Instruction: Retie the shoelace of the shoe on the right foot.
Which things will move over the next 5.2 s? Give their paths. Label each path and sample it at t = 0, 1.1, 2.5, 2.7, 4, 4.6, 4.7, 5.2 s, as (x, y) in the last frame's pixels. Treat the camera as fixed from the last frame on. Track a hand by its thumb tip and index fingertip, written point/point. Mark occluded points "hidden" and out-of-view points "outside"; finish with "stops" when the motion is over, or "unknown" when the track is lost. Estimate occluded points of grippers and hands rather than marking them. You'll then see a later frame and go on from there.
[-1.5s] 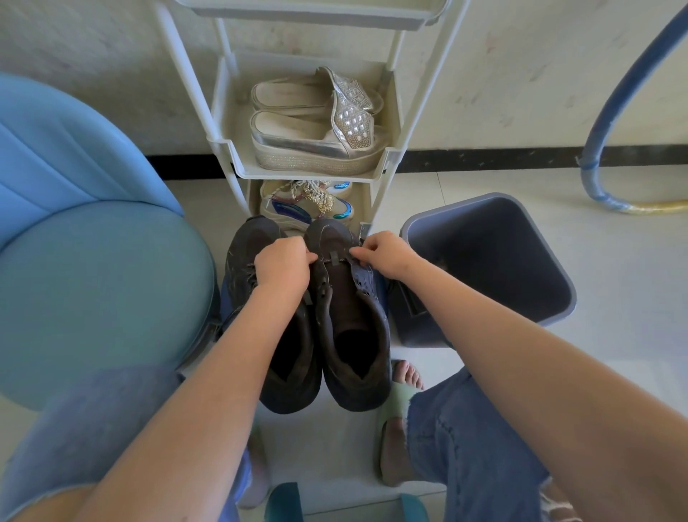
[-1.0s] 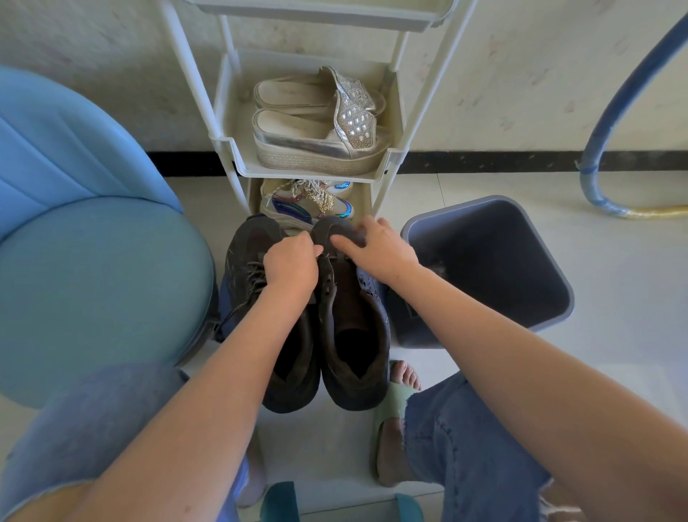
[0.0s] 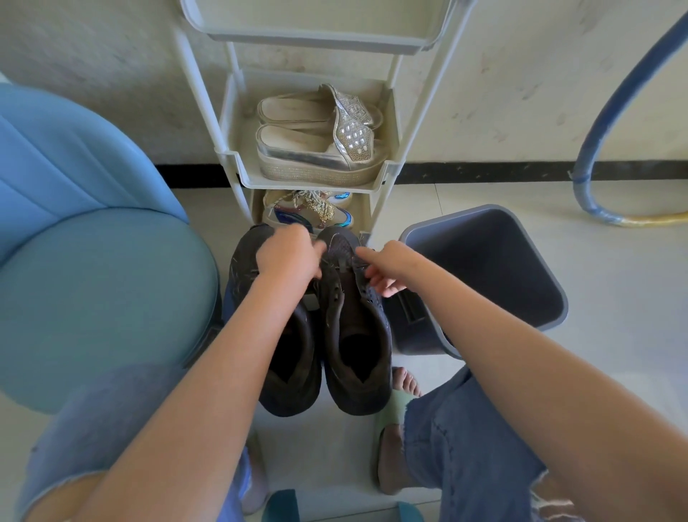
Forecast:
dark grey shoelace: (340, 254) (346, 201) (340, 221) (340, 242) (337, 271) (334, 266) stops
left hand: (315, 235)/(310, 248) (347, 169)/(361, 174) (353, 194)/(360, 205) (364, 214)/(367, 224) (330, 278)/(328, 271) (325, 274)/(332, 270) stops
right hand: (358, 255)/(371, 279) (351, 137)/(335, 146) (350, 189)/(330, 210) (378, 166)/(347, 218) (345, 274)/(344, 280) (342, 272)/(344, 274) (337, 277)/(340, 278) (341, 279)/(343, 280)

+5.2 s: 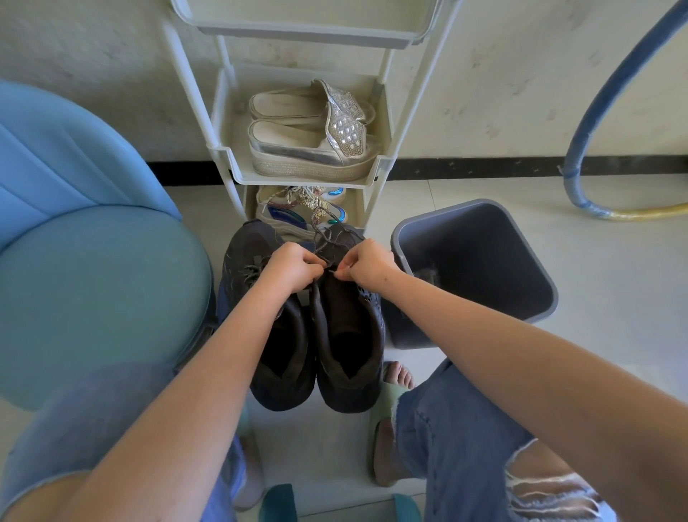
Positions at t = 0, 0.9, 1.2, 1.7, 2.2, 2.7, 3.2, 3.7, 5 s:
dark grey shoelace: (328, 258) (334, 238) (333, 241) (331, 246) (332, 256) (331, 239) (322, 223) (320, 199) (324, 247)
left hand: (319, 268)/(328, 263) (341, 280)/(332, 265) (331, 273)/(327, 261) (315, 270)/(325, 264) (330, 263)/(326, 263) (318, 244)/(319, 249) (264, 179)/(282, 199) (297, 220)/(306, 218) (304, 201)/(313, 210)
right hand: (334, 273)/(336, 274) (341, 270)/(337, 276) (340, 272)/(338, 279) (338, 266)/(335, 276) (341, 262)/(339, 246) (325, 219)/(329, 225) (347, 193)/(343, 202) (329, 196)/(324, 207) (356, 259)/(356, 263)

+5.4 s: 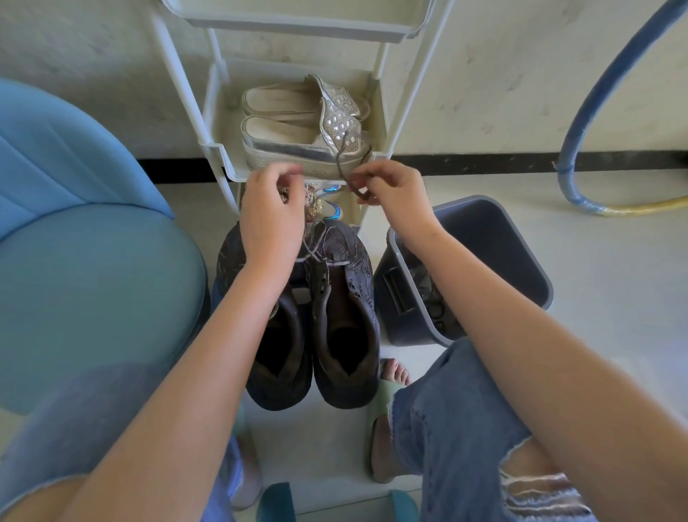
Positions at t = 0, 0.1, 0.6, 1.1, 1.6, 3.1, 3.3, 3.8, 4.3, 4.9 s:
dark grey shoelace: (326, 237) (335, 221) (323, 230) (324, 246) (340, 251) (345, 249) (347, 252) (359, 258) (351, 262) (351, 251)
left hand: (303, 178)/(300, 169) (316, 165)/(325, 173) (326, 177)/(328, 189) (342, 195)/(340, 204) (345, 260)/(349, 266) (345, 261)/(339, 255) (345, 261)/(343, 255) (307, 239)/(306, 254) (342, 286)/(309, 270) (316, 240)/(311, 234)
right hand: (373, 185)/(356, 173) (363, 197)/(348, 191) (319, 223)/(320, 227) (341, 297)/(362, 285) (373, 278)/(363, 278) (354, 269)/(353, 273) (354, 269)/(356, 273) (393, 201)/(384, 209) (367, 270)/(380, 279) (383, 198)/(381, 208)

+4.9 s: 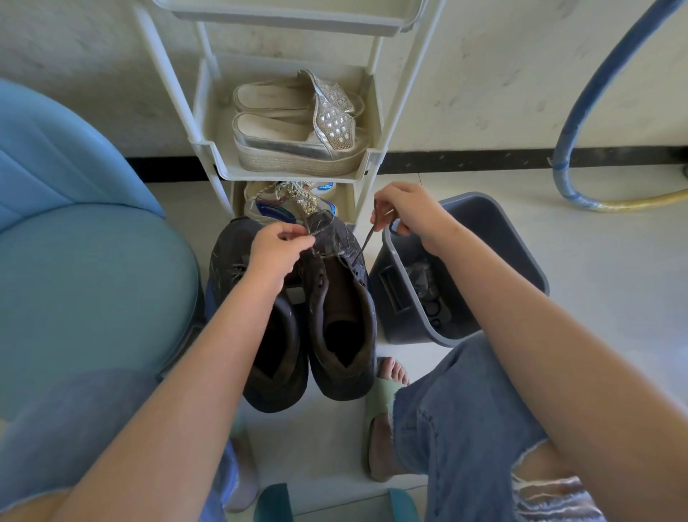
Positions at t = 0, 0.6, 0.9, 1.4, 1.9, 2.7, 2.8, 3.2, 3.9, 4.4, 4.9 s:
dark grey shoelace: (346, 250) (330, 248) (333, 249) (321, 265) (353, 254) (333, 257) (325, 262) (321, 263) (325, 247) (318, 249) (310, 250)
left hand: (310, 239)/(306, 232) (278, 199)/(301, 208) (285, 215)/(303, 237) (281, 222)/(309, 225) (288, 265)/(301, 266) (320, 256)/(310, 269) (332, 273)/(304, 278) (335, 283)/(307, 282) (331, 217)/(332, 227) (324, 231)/(324, 230) (298, 219)/(305, 234)
right hand: (378, 196)/(376, 206) (379, 214)/(381, 227) (355, 230)/(360, 231) (363, 267)/(379, 263) (427, 143)/(426, 152) (360, 192)/(373, 182) (359, 245)/(350, 232) (349, 246)/(353, 248) (345, 238)/(318, 235) (335, 238)/(309, 218) (378, 228)/(378, 240)

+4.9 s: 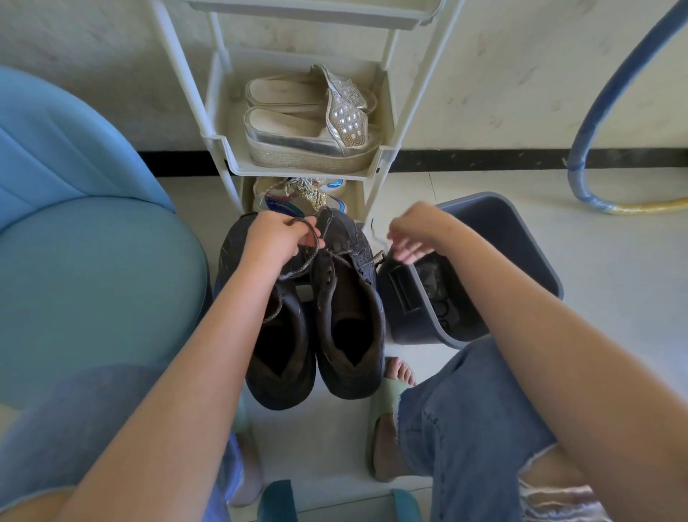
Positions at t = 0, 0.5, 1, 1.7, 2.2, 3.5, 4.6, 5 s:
dark grey shoelace: (320, 248) (333, 241) (344, 238) (327, 237) (325, 228) (337, 247) (324, 266) (324, 268)
left hand: (309, 216)/(315, 232) (327, 212)/(332, 233) (355, 223)/(362, 236) (315, 195)/(324, 195) (313, 190)/(324, 194) (332, 203)/(345, 208) (338, 270)/(315, 288) (339, 280)/(307, 280)
right hand: (390, 227)/(389, 239) (351, 206)/(344, 213) (352, 185)/(321, 192) (344, 218)/(334, 232) (347, 187)/(350, 199) (325, 182)/(316, 220) (328, 254)/(333, 250) (329, 255)/(335, 254)

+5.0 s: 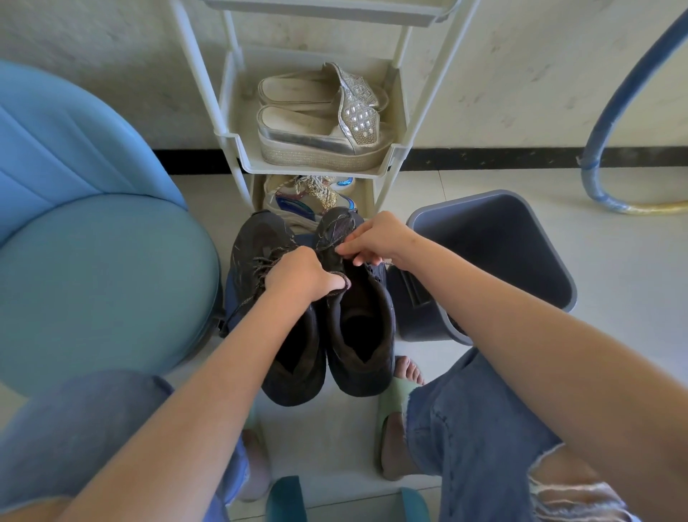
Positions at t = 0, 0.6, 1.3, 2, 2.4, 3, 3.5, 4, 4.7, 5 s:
dark grey shoelace: (335, 266) (331, 269) (331, 269) (332, 274) (335, 275) (345, 234) (324, 221) (333, 226) (323, 228) (339, 245)
left hand: (350, 278)/(318, 278) (333, 278)/(322, 294) (332, 274)/(331, 283) (338, 276)/(338, 275) (346, 277)/(336, 276) (324, 226)/(340, 228) (306, 191)/(324, 186) (314, 256)/(326, 259) (292, 169)/(322, 189) (340, 191)/(353, 200)
right hand: (340, 253)/(346, 252) (334, 258)/(341, 256) (335, 262)/(345, 262) (334, 270)/(355, 275) (350, 275)/(363, 277) (369, 172)/(367, 186) (327, 258)/(332, 264) (340, 183)/(336, 200) (355, 186)/(343, 191) (353, 238)/(345, 242)

